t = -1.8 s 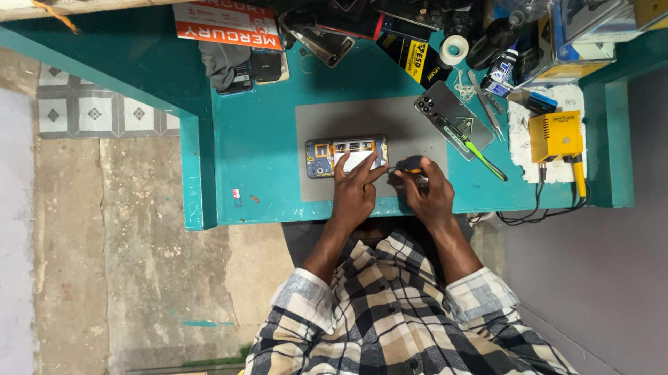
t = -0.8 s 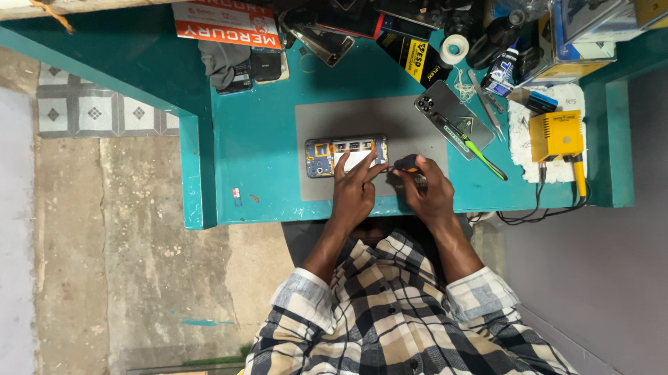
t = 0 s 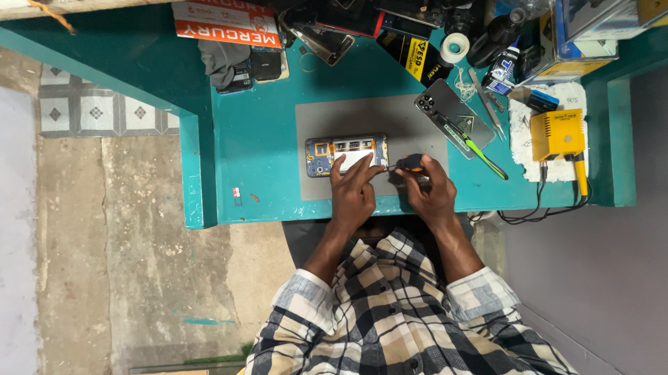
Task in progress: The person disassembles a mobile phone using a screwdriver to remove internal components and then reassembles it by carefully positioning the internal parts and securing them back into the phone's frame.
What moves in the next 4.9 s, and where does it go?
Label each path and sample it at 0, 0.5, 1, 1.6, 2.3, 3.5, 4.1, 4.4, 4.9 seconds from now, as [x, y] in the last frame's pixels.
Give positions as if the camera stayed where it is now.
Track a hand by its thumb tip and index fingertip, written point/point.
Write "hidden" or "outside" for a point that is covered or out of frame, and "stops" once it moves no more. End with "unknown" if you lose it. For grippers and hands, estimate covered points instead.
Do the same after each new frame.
dark blue and orange screwdriver: [410, 162] [410, 163] [407, 164] [404, 160] [397, 152] [390, 158] [395, 157] [392, 158] [385, 162]
left hand: [366, 181]/[370, 153] [364, 179]/[368, 152] [362, 178]/[368, 154] [314, 165]/[312, 140] [310, 178]/[303, 134] stops
right hand: [403, 171]/[427, 155] [404, 170]/[428, 155] [400, 171]/[421, 156] [398, 171]/[415, 152] [393, 169]/[405, 135] [385, 174]/[392, 146] [383, 168]/[401, 143] [389, 173]/[398, 145] [383, 175]/[385, 152]

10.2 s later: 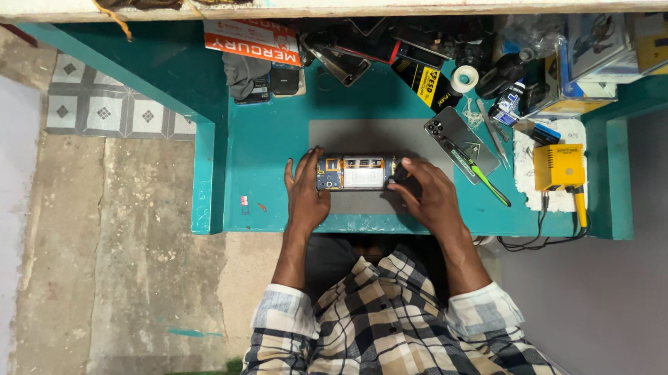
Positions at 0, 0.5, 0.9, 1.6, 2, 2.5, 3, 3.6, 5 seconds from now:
dark blue and orange screwdriver: [401, 172] [403, 171] [401, 173] [403, 171] [405, 171] [405, 172] [401, 172] [403, 169] [435, 173]
left hand: [319, 193]/[317, 149] [319, 192]/[318, 149] [319, 192]/[318, 149] [318, 191]/[317, 148] [319, 191]/[318, 148] [319, 190]/[317, 148] [318, 191]/[318, 148] [320, 189]/[319, 148] [354, 101]/[356, 89]
right hand: [391, 188]/[408, 160] [388, 184]/[410, 158] [392, 185]/[404, 159] [390, 186]/[411, 160] [402, 186]/[408, 155] [402, 188]/[409, 156] [397, 186]/[406, 155] [395, 185]/[410, 154] [416, 183]/[457, 160]

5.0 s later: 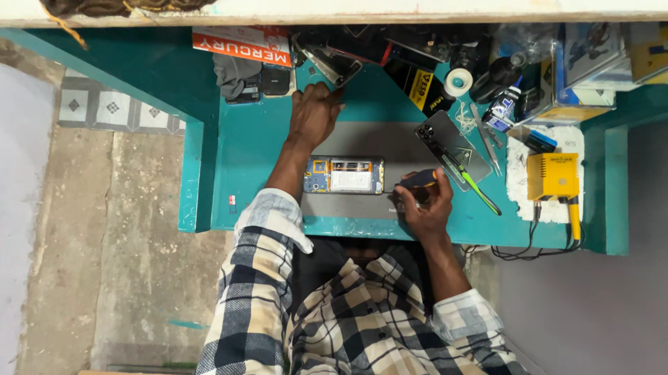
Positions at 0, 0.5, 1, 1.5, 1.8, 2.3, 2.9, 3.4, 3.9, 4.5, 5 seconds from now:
left hand: [339, 106]/[342, 93] [345, 109]/[339, 85] [295, 80]/[294, 77] [303, 77]/[302, 59] [294, 80]/[302, 56] [298, 75]/[296, 74] [300, 77]/[297, 77] [312, 119]/[314, 126] [347, 195]/[344, 190] [353, 218]/[336, 214] [351, 214]/[343, 208]

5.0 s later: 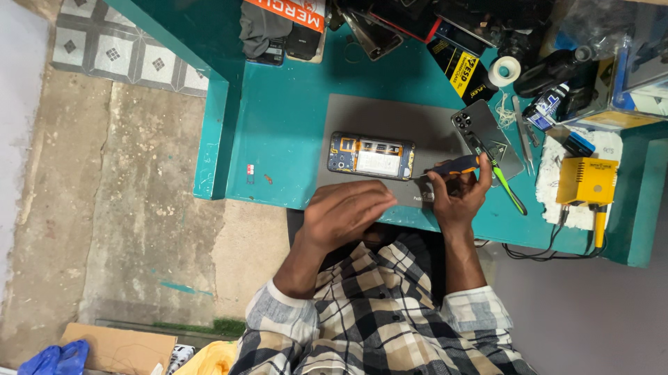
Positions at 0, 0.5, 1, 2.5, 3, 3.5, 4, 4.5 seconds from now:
dark blue and orange screwdriver: [454, 166] [459, 166] [459, 166] [444, 177] [443, 179] [442, 179] [442, 180] [436, 183]
left hand: [392, 203]/[386, 195] [372, 175]/[380, 166] [368, 172]/[375, 164] [384, 181]/[379, 149] [383, 183]/[378, 150] [384, 182]/[378, 149] [384, 183]/[380, 150] [385, 184]/[386, 157]
right hand: [431, 173]/[483, 154] [433, 174]/[488, 156] [435, 173]/[489, 155] [423, 183]/[474, 168] [422, 183]/[471, 171] [422, 183]/[470, 171] [422, 184]/[470, 172] [412, 185]/[462, 179]

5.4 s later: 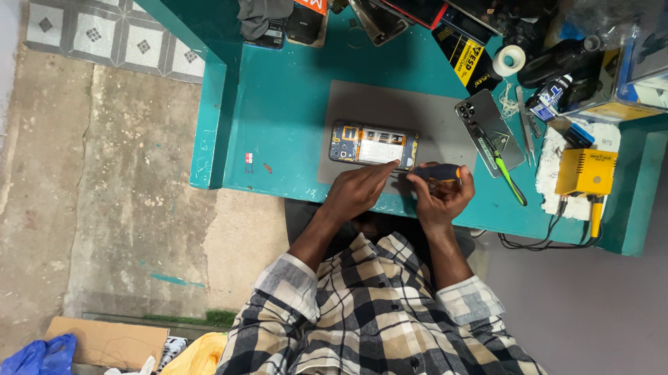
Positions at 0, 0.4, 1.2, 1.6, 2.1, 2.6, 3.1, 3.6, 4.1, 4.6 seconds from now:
dark blue and orange screwdriver: [435, 172] [437, 170] [439, 171] [439, 172] [439, 171] [442, 170] [450, 169] [466, 152] [462, 150] [459, 149]
left hand: [386, 180]/[396, 161] [382, 181]/[397, 162] [381, 181]/[396, 164] [383, 181]/[396, 165] [383, 181]/[396, 165] [380, 180]/[396, 156] [390, 176]/[402, 153] [396, 163]/[414, 123] [394, 162]/[411, 119] [392, 160]/[409, 119]
right hand: [411, 175]/[461, 168] [415, 174]/[463, 167] [415, 173]/[464, 168] [415, 174]/[464, 170] [416, 174]/[465, 169] [416, 173]/[467, 168] [423, 171]/[479, 167] [439, 155]/[496, 148] [437, 154]/[489, 149] [435, 152]/[487, 147]

